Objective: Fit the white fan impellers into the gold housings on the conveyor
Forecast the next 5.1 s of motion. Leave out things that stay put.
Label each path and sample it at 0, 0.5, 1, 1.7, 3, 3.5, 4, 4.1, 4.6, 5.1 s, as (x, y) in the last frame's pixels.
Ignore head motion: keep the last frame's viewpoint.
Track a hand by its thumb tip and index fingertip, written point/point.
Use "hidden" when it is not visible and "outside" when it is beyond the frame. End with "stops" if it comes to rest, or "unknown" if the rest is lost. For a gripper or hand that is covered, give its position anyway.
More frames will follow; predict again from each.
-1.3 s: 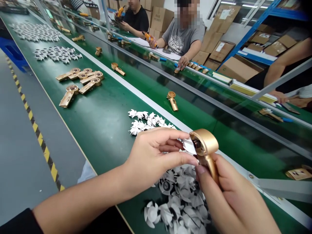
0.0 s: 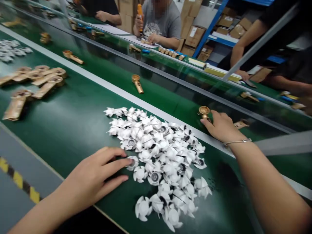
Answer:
gold fan housing: (205, 117) (160, 94) stops
gold fan housing: (240, 125) (240, 125) (240, 125) (240, 125) (197, 105) (187, 153) (183, 157) (181, 160) (174, 168) (168, 170)
white fan impeller: (132, 162) (129, 166) (124, 170) (168, 182) hidden (163, 149) (156, 151) (155, 155) (151, 167) (147, 162)
right hand: (203, 118)/(208, 114) (218, 183)/(212, 184) (215, 173)/(217, 181) (180, 179)/(180, 189) (194, 113)/(193, 117) (187, 173)/(179, 147) (187, 181)/(177, 156) (191, 184)/(177, 159) (179, 191)/(164, 163) (172, 192)/(155, 167)

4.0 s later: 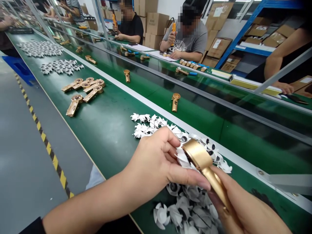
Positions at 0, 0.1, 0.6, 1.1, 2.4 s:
gold fan housing: (208, 170) (206, 173) (198, 180) (191, 180) (223, 127)
white fan impeller: (184, 158) (182, 161) (177, 172) (173, 167) hidden
left hand: (213, 198)/(174, 149) (213, 200)/(173, 150) (209, 197)/(188, 165) (198, 171)/(181, 165) (154, 179)/(159, 170)
right hand: (212, 198)/(202, 168) (217, 202)/(202, 170) (203, 206)/(187, 172) (195, 205)/(178, 175) (251, 232)/(238, 231)

